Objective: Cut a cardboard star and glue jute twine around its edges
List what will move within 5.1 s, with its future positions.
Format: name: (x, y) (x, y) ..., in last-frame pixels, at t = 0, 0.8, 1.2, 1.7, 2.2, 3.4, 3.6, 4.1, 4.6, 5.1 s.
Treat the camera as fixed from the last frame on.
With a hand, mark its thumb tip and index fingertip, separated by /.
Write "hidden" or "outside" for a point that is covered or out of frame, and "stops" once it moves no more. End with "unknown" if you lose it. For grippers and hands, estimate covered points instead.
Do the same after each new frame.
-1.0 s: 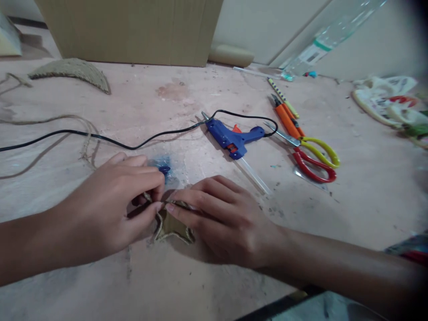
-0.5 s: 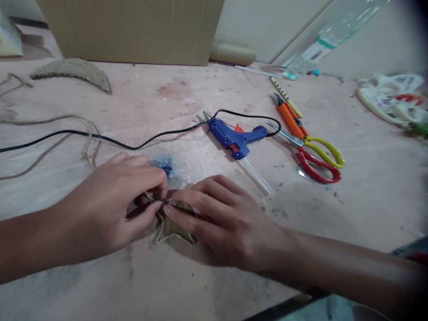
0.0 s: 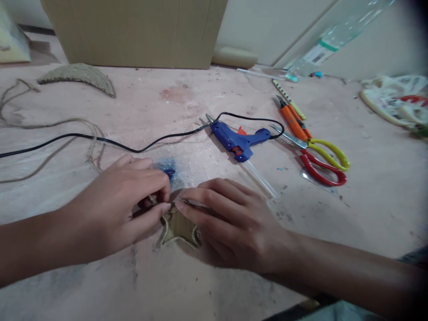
blue hot glue gun: (234, 142) (234, 142) (234, 142) (234, 142) (251, 161) (245, 214) (238, 220) (237, 223) (240, 224) (245, 225)
left hand: (165, 197)/(157, 210) (160, 200)/(162, 209) (160, 199)/(167, 200) (162, 195)/(167, 200) (165, 197)/(174, 191) (160, 203)/(157, 216) stops
right hand: (183, 228)/(177, 207) (203, 210)/(182, 206) (217, 186)/(206, 182) (253, 147)/(232, 136) (251, 171)/(239, 157) (244, 236)/(230, 218) (238, 239)/(223, 219) (225, 236)/(224, 217) (224, 236)/(232, 221) (223, 236)/(235, 222)

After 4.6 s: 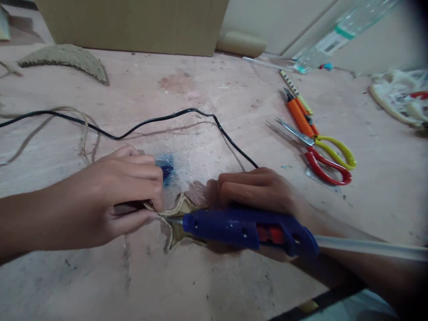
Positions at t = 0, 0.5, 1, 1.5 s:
blue hot glue gun: (244, 229) (249, 230) (253, 234) (255, 242)
right hand: (224, 240)/(233, 223) (224, 240)/(236, 224) (227, 240)/(239, 226) (228, 233)/(242, 230)

